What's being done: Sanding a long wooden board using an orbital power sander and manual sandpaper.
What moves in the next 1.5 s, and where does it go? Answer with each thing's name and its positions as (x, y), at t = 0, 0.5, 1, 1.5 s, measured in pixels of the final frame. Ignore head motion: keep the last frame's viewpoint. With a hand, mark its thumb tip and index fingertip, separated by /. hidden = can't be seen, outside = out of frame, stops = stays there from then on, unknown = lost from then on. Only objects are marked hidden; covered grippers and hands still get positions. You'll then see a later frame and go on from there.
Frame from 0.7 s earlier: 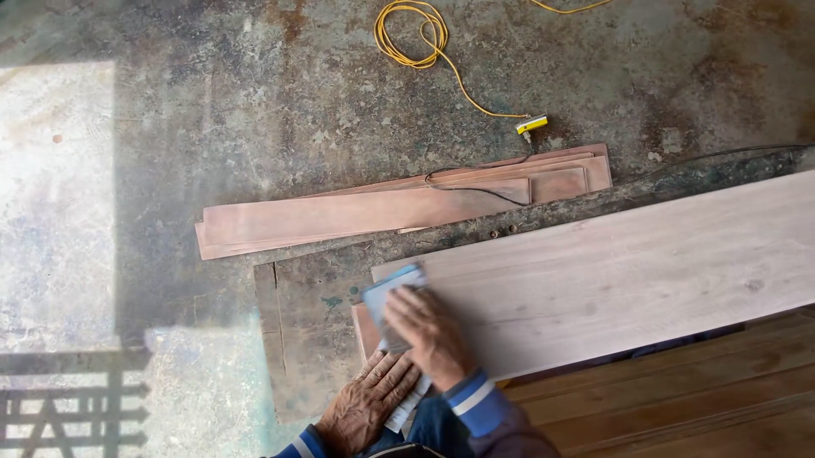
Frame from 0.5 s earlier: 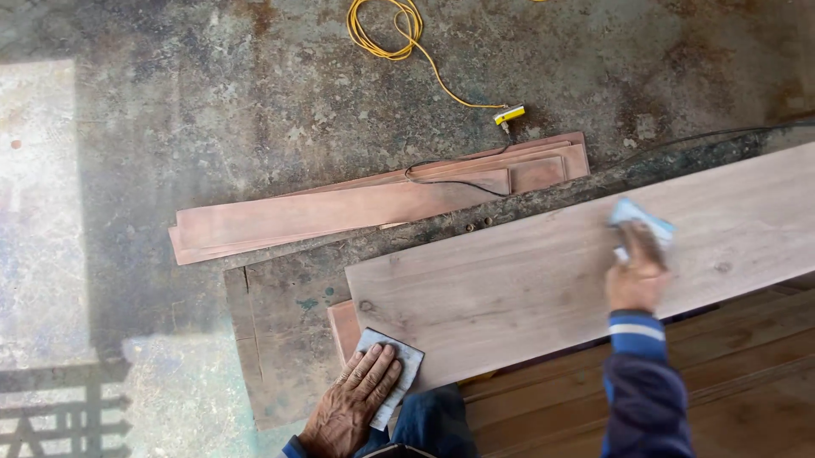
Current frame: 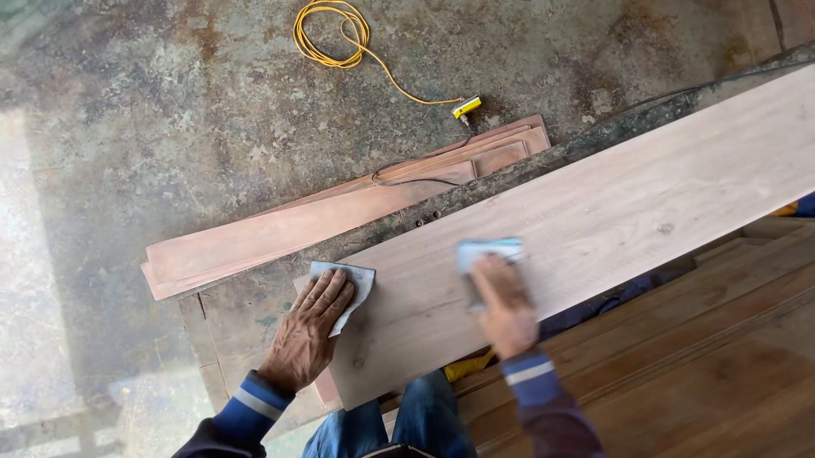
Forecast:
blue-edged folded sandpaper: (490, 263) (405, 293) (418, 326) (446, 320)
grey sandpaper sheet: (343, 291) (347, 262) (352, 259) (362, 255)
long pale wooden board: (573, 229) (605, 227) (590, 229) (601, 230)
left hand: (337, 327)/(352, 282) (348, 269)/(360, 256) (357, 269)/(366, 246) (365, 268)/(373, 242)
right hand: (478, 293)/(478, 265) (418, 317)/(405, 295) (417, 354)/(403, 332) (441, 351)/(434, 326)

